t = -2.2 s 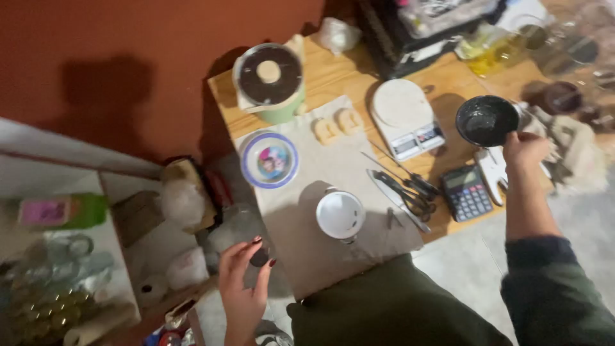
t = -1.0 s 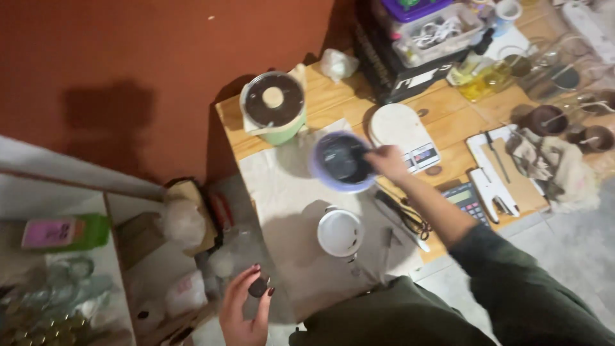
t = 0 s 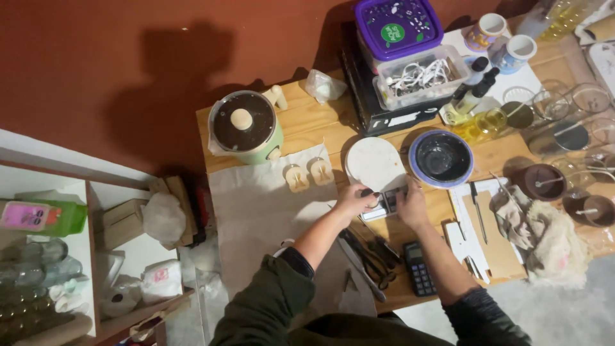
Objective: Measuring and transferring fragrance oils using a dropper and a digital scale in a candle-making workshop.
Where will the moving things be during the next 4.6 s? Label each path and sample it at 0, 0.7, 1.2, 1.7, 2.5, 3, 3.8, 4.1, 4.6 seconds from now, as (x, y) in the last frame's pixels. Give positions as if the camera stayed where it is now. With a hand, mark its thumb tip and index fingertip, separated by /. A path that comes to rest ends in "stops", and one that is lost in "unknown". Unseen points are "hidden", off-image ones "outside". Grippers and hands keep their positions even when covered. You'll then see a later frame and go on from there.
white digital scale: (378, 176) (419, 186) (394, 184) (304, 178) (253, 193) (240, 197) (224, 200) stops
white enamel mug: (285, 252) (285, 252) (285, 252) (285, 252) (285, 252) (285, 252) (280, 258) (277, 259) (220, 204)
dark round vial cap: (366, 193) hidden hidden (285, 205) (240, 216) (233, 227) (210, 291) stops
left hand: (377, 196)/(374, 192) (393, 195)/(392, 190) (388, 196)/(391, 197) (290, 211)/(291, 199) (245, 215)/(247, 210) (233, 228)/(237, 220) (220, 293)/(214, 285) stops
right hand: (402, 191)/(406, 176) (409, 195)/(420, 178) (417, 182)/(427, 178) (339, 180)/(339, 168) (272, 215)/(290, 182) (275, 206)/(279, 192) (326, 254)/(323, 244) (324, 255)/(322, 244) (274, 195)/(271, 192)

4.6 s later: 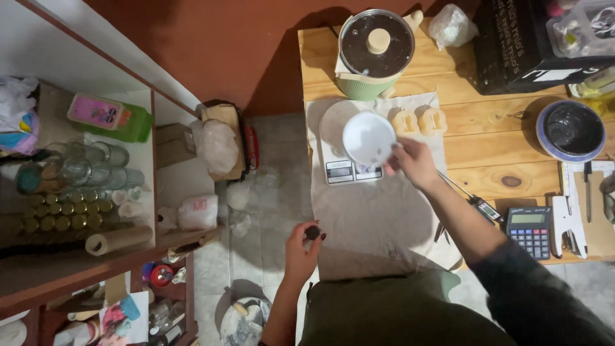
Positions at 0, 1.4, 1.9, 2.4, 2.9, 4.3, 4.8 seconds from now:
white enamel mug: (369, 138) (374, 106) stops
small amber vial: hidden hidden hidden (417, 219) (451, 241) (469, 256) (445, 233)
dark round vial cap: (312, 233) (363, 207) (362, 207) (419, 203) (458, 231) (477, 250) (374, 205)
left hand: (321, 236)/(316, 224) (369, 213)/(364, 202) (368, 213)/(364, 204) (420, 219)/(436, 191) (456, 245)/(482, 227) (480, 281)/(506, 248) (380, 218)/(379, 195)
right hand: (395, 147)/(386, 143) (385, 185)/(372, 166) (388, 188)/(374, 169) (425, 221)/(404, 210) (465, 237)/(421, 225) (491, 274)/(446, 245) (430, 244)/(440, 220)

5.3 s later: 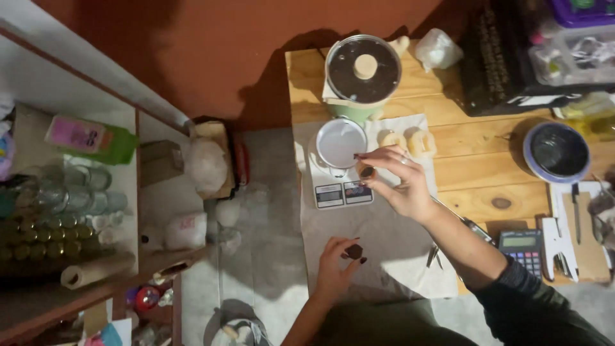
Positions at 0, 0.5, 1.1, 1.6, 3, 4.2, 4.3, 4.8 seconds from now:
small amber vial: (366, 171) (364, 176) (366, 187) (377, 184) (375, 188) (372, 171) (370, 158) (345, 140)
right hand: (362, 184)/(363, 161) (363, 189)/(364, 165) (364, 195)/(364, 174) (372, 193)/(378, 169) (374, 198)/(376, 176) (372, 185)/(371, 162) (367, 171)/(367, 149) (351, 147)/(340, 130)

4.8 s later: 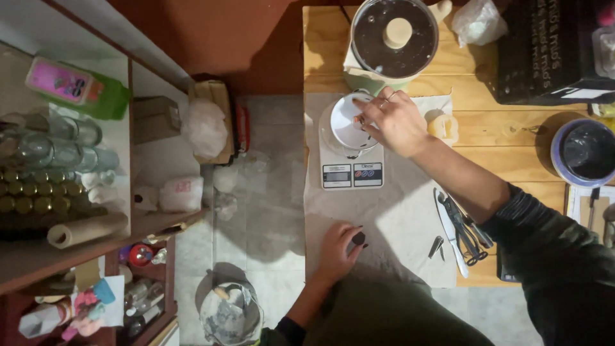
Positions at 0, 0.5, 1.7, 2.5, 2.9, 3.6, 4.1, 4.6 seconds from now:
small amber vial: (362, 120) (364, 123) (365, 117) (369, 115) (388, 106) (429, 256) (448, 276) (449, 270)
dark round vial cap: (358, 237) (358, 239) (361, 241) (363, 240) (362, 240) (419, 255) (443, 272) (450, 276)
left hand: (361, 247)/(360, 229) (364, 247)/(361, 229) (365, 249)/(363, 231) (366, 248)/(365, 231) (365, 248)/(365, 229) (407, 256)/(408, 231) (422, 268)/(429, 248) (424, 269)/(423, 246)
right hand: (367, 128)/(359, 108) (367, 125)/(356, 111) (372, 119)/(356, 105) (375, 117)/(362, 103) (385, 121)/(395, 95) (412, 255)/(413, 235) (426, 270)/(425, 247) (431, 261)/(429, 250)

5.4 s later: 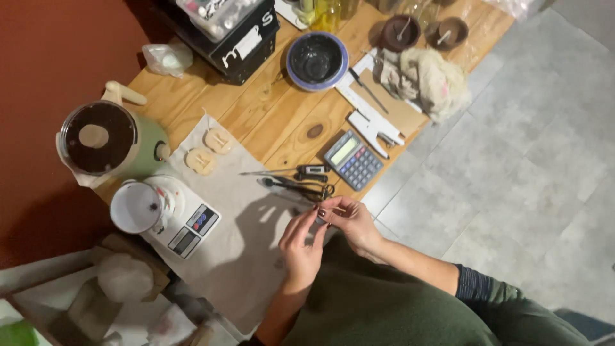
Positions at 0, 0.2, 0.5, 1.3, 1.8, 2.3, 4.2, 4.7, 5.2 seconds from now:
small amber vial: (321, 216) (322, 174) (315, 133) (305, 124) stops
dark round vial cap: (319, 217) (320, 171) (313, 129) (307, 121) stops
glass pot lid with cream knob: (96, 137) (96, 137) (96, 137) (96, 137) (130, 147) (110, 162) (261, 237) stops
left hand: (324, 224)/(315, 209) (326, 173)/(317, 158) (319, 131)/(310, 121) (295, 271)/(293, 266) outside outside unknown
right hand: (325, 212)/(323, 204) (343, 174)/(340, 163) (388, 156)/(382, 152) (256, 148)/(256, 146) (129, 144)/(136, 131) (105, 164)/(110, 148) (177, 155)/(182, 145) (184, 154)/(187, 141) (175, 164)/(183, 151)

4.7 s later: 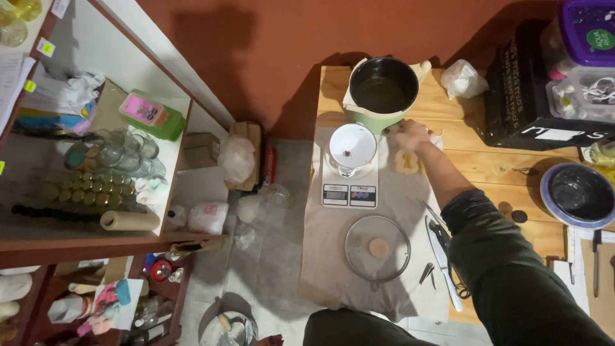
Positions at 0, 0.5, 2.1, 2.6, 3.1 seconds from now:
right hand: (393, 129)/(400, 121) (383, 129)/(395, 126) (420, 93)/(400, 91) (413, 72)/(382, 68) (427, 136)/(419, 122)

